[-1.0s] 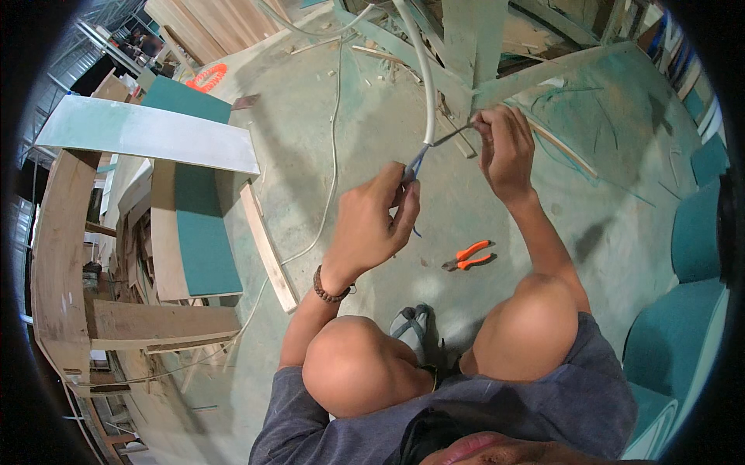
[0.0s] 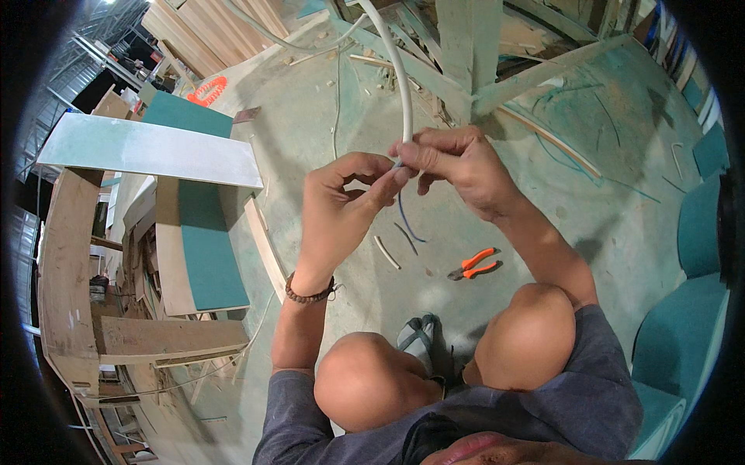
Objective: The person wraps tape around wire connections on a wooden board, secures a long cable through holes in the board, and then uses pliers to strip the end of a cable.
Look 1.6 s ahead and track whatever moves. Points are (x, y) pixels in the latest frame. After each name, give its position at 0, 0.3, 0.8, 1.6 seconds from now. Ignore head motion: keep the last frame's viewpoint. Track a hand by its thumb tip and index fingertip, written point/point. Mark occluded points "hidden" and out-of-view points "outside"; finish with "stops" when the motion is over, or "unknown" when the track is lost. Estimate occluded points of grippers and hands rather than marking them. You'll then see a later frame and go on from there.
white electrical cable with blue and black wire ends: (402, 76) (413, 80) (438, 69) (436, 73)
left hand: (399, 175)/(395, 171) (396, 180)/(394, 174) (252, 196)/(262, 193) (379, 30)/(367, 6)
right hand: (410, 143)/(393, 151) (410, 153)/(394, 160) (443, 129)/(429, 144) (527, 168)/(514, 169)

